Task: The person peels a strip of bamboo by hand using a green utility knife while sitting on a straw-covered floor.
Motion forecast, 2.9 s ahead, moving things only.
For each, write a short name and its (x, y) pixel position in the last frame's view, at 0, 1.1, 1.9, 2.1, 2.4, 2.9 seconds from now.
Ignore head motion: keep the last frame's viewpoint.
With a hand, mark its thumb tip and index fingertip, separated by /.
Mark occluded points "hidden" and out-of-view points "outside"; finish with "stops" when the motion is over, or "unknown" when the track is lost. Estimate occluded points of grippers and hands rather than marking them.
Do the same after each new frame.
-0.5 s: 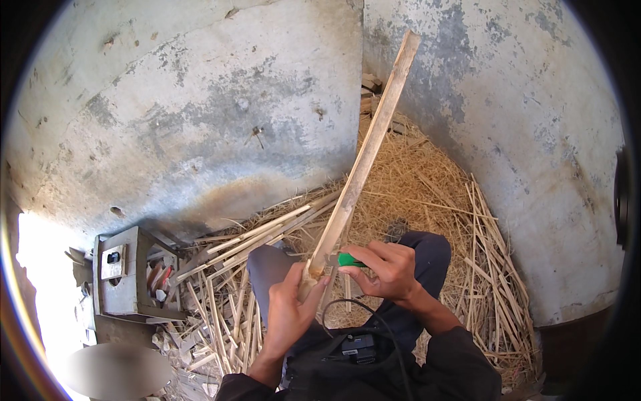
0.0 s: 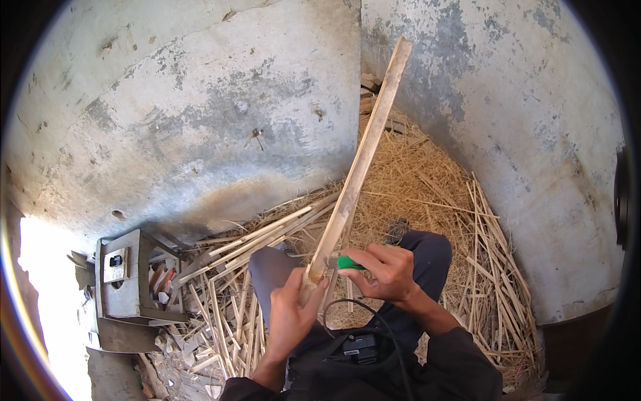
long bamboo strip: (360, 170) (344, 164) (363, 179) (366, 191) (340, 188) (365, 180)
green utility knife: (347, 263) (350, 260) (364, 238) (401, 195) (411, 186) (380, 224)
left hand: (326, 283)/(317, 275) (320, 285)/(312, 278) (323, 297)/(314, 292) (323, 308)/(315, 304) (311, 306)/(305, 304) (322, 289)/(319, 285)
right hand: (341, 270)/(347, 254) (343, 268)/(349, 250) (354, 247)/(364, 231) (394, 196)/(399, 190) (400, 190)/(401, 184) (346, 235)/(344, 230)

